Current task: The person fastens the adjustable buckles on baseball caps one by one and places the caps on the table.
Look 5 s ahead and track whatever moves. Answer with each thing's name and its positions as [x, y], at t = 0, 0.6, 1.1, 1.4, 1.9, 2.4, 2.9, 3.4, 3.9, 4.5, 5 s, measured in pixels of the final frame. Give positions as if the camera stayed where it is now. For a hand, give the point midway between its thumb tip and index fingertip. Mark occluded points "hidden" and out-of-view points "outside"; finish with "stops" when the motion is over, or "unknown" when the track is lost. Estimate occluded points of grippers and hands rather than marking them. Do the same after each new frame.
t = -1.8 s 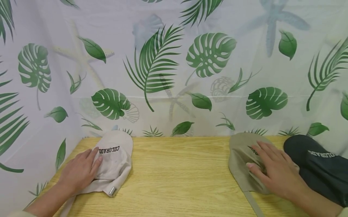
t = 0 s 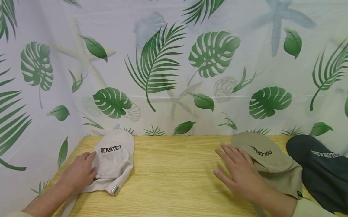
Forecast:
white COLORADO baseball cap: [113, 162] [113, 164] [116, 166] [119, 166] [124, 167] [129, 167] [135, 167] [141, 167] [146, 168] [152, 169] [158, 170]
left hand: [108, 156] [107, 158] [110, 159] [113, 159] [118, 159] [122, 160] [128, 160] [134, 161] [138, 161] [144, 161] [154, 161]
right hand: [217, 155] [215, 157] [212, 157] [210, 157] [203, 157] [197, 158] [193, 159] [188, 160] [182, 162] unknown

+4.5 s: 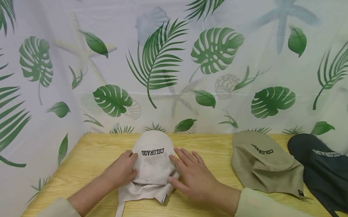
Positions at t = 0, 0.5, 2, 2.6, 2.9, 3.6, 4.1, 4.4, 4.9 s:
white COLORADO baseball cap: [152, 166] [158, 168] [170, 167] [177, 168] [181, 168] [190, 169] [197, 170] stops
left hand: [145, 158] [154, 159] [164, 154] [173, 152] [175, 153] [184, 155] [190, 156] [191, 162] [186, 171]

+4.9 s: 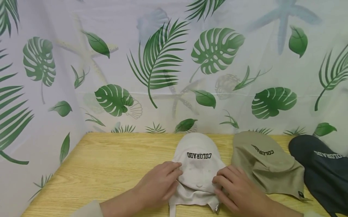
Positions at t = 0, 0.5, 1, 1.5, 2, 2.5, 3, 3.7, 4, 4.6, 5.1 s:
white COLORADO baseball cap: [198, 169] [198, 170] [198, 169] [198, 168] [198, 169] [197, 168] [197, 167] [195, 166] [196, 165] [195, 164] [195, 162]
left hand: [185, 171] [181, 185] [182, 202] [182, 206] [185, 215] [188, 208] [188, 203] [189, 202] [189, 201] [186, 195] [187, 189]
right hand: [215, 181] [217, 187] [219, 188] [220, 193] [218, 198] [217, 201] [215, 201] [212, 199] [210, 197] [211, 193] [212, 184]

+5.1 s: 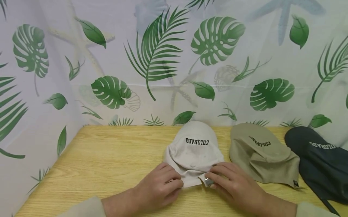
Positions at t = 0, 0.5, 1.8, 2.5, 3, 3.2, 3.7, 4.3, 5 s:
right hand: [211, 175] [205, 173] [194, 176] [194, 178] stops

